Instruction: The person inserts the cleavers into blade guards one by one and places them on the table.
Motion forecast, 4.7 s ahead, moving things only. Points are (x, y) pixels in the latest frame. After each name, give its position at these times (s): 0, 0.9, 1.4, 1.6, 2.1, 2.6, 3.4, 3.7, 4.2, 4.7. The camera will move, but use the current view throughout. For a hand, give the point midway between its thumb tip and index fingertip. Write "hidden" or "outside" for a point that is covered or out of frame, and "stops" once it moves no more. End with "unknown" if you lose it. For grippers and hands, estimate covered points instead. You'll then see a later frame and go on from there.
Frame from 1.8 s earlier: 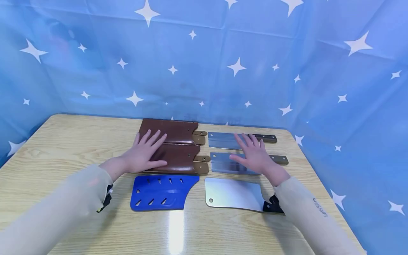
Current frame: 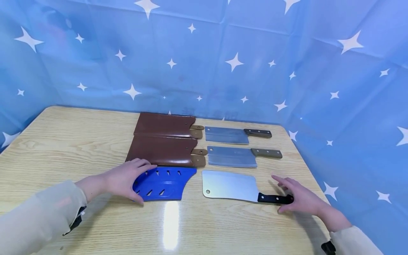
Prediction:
blue plastic blade guard: (161, 184) (162, 183) (166, 173) (166, 173) (165, 173) (167, 167) (168, 169) (171, 170) (179, 171) (183, 172)
black-handled cleaver: (243, 188) (246, 184) (246, 176) (245, 176) (243, 176) (242, 169) (238, 171) (237, 171) (227, 172) (207, 172)
left hand: (157, 185) (154, 184) (158, 177) (158, 177) (156, 175) (158, 170) (160, 171) (162, 172) (170, 172) (174, 173)
right hand: (279, 193) (287, 196) (289, 190) (288, 190) (285, 189) (282, 186) (279, 184) (277, 183) (266, 182) (246, 179)

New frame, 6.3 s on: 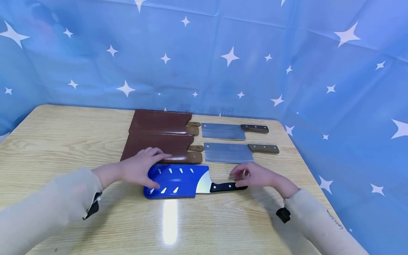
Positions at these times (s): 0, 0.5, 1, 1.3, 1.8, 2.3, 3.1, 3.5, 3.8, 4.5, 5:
brown leather sheath: (161, 148) (161, 148) (161, 148) (161, 148) (162, 147) (162, 147) (162, 149) (165, 146) (165, 145) (169, 146) (171, 143)
cleaver with light wooden handle: (238, 152) (238, 152) (238, 152) (238, 151) (238, 149) (239, 151) (246, 149) (243, 147) (240, 149) (233, 149) (227, 145)
left hand: (171, 172) (167, 144) (164, 139) (163, 142) (162, 149) (159, 151) (159, 150) (162, 147) (163, 146) (167, 146) (167, 143)
right hand: (237, 181) (256, 150) (264, 143) (261, 147) (262, 148) (267, 149) (278, 150) (276, 147) (272, 147) (263, 145) (256, 142)

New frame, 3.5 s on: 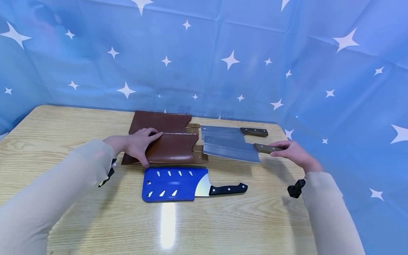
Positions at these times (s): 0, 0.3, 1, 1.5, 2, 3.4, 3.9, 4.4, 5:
brown leather sheath: (164, 148) (165, 146) (168, 148) (170, 144) (172, 146) (179, 145) (181, 143) (180, 144) (173, 150)
cleaver with light wooden handle: (243, 150) (239, 151) (232, 152) (226, 147) (221, 147) (207, 143) (204, 143) (202, 144) (193, 149)
left hand: (161, 149) (162, 147) (166, 147) (166, 145) (168, 146) (176, 145) (180, 142) (178, 144) (170, 150)
right hand: (276, 150) (271, 150) (262, 148) (256, 145) (250, 142) (236, 138) (228, 138) (222, 141) (215, 145)

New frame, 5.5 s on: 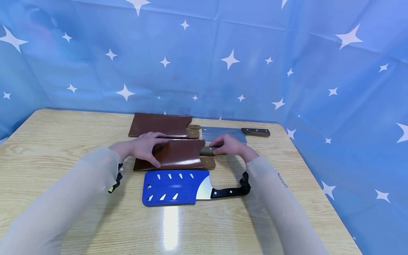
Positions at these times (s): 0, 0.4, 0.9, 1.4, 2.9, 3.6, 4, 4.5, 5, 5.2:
brown leather sheath: (163, 125) (163, 125) (163, 125) (163, 125) (151, 126) (155, 127) (159, 126) (162, 129) (166, 129) (168, 130)
cleaver with dark wooden handle: (234, 132) (234, 132) (234, 132) (234, 132) (236, 130) (235, 129) (229, 130) (225, 131) (219, 131) (216, 131)
left hand: (170, 152) (165, 132) (164, 120) (163, 118) (145, 128) (148, 128) (151, 128) (155, 129) (159, 130) (161, 130)
right hand: (216, 149) (230, 138) (251, 129) (256, 129) (265, 138) (265, 132) (259, 130) (255, 129) (249, 127) (246, 127)

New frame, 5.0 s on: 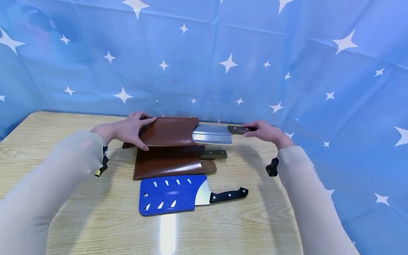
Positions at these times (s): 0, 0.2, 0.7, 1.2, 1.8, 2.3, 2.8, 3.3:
brown leather sheath: (164, 132) (167, 133) (167, 135) (170, 135) (175, 133) (179, 133) (179, 130) (178, 128)
cleaver with dark wooden handle: (219, 133) (215, 133) (208, 135) (203, 135) (199, 134) (198, 133) (199, 130) (196, 129)
left hand: (157, 132) (160, 133) (159, 134) (163, 134) (167, 133) (172, 133) (174, 130) (174, 128)
right hand: (248, 130) (244, 130) (237, 130) (230, 130) (226, 129) (221, 130) (221, 127) (218, 126)

